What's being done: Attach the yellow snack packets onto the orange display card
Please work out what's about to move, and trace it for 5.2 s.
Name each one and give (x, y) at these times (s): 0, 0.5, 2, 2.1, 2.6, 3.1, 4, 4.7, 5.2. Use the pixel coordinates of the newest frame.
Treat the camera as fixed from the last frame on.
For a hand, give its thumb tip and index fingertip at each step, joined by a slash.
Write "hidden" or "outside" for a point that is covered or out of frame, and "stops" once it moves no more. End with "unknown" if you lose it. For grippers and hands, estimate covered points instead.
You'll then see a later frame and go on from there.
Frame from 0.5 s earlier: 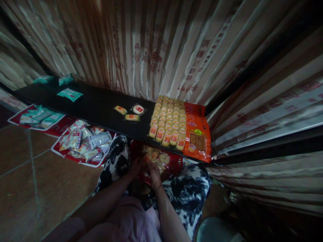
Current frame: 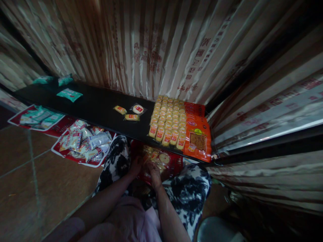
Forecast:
yellow snack packet with red label: (147, 160) (148, 159) (149, 159) (149, 159) (150, 163) (151, 165) (164, 158) (178, 146) (175, 142)
left hand: (141, 160)/(143, 159) (144, 160)/(146, 161) (149, 162)/(147, 162) (149, 163)/(146, 162) (147, 169)/(146, 168) (147, 171)/(148, 171) (158, 163)/(160, 159) (170, 153)/(174, 149) (165, 149)/(170, 147)

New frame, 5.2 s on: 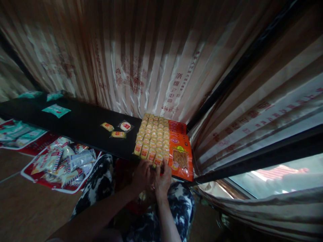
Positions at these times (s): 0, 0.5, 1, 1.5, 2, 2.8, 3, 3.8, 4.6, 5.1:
yellow snack packet with red label: (158, 161) (157, 160) (158, 159) (158, 160) (166, 161) stops
left hand: (148, 168)/(153, 166) (147, 164)/(148, 155) (146, 161)/(148, 161) (151, 164)/(153, 160) (154, 164)/(160, 157) (157, 167)/(159, 156) (157, 165)/(158, 156) (156, 165)/(159, 156) (157, 167)/(160, 157) (157, 167)/(158, 155)
right hand: (160, 165)/(164, 159) (159, 164)/(163, 159) (160, 164)/(163, 158) (160, 163)/(162, 159) (166, 165)/(169, 160) (166, 162)/(170, 157) (166, 163)/(169, 159) (163, 164)/(165, 160) (162, 171)/(161, 165) (160, 170)/(161, 164)

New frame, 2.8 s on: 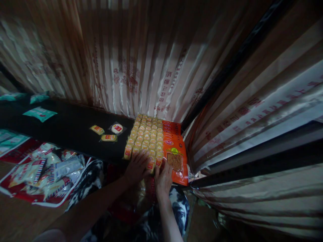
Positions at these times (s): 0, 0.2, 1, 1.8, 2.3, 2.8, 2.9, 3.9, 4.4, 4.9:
right hand: (158, 164)/(163, 158) (158, 166)/(161, 161) (156, 167)/(157, 162) (154, 175)/(154, 168) (152, 174)/(153, 166) (149, 168)/(153, 160) (149, 167)/(153, 159) (149, 166)/(159, 159) (154, 167)/(164, 162) (155, 163)/(161, 158)

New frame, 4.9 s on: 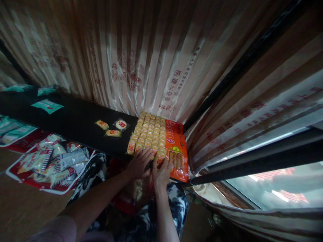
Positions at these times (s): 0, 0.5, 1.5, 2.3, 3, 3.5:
right hand: (158, 160)/(163, 156) (157, 161)/(166, 154) (155, 162)/(164, 155) (153, 159)/(162, 154) (151, 161)/(158, 154) (151, 165)/(157, 159)

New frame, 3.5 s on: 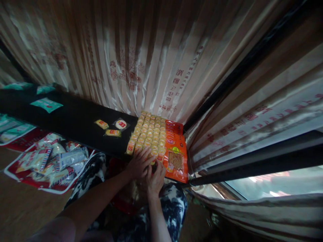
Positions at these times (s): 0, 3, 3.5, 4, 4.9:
right hand: (151, 165)/(156, 159) (121, 188)/(120, 184) unknown

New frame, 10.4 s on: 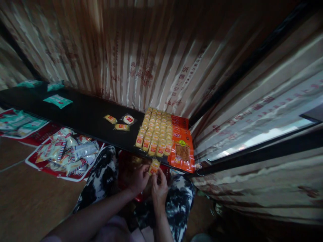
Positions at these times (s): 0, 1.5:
yellow snack packet with red label: (154, 167) (170, 155)
left hand: (147, 173)/(151, 168) (161, 166)/(166, 158)
right hand: (155, 173)/(157, 168) (172, 159)/(172, 156)

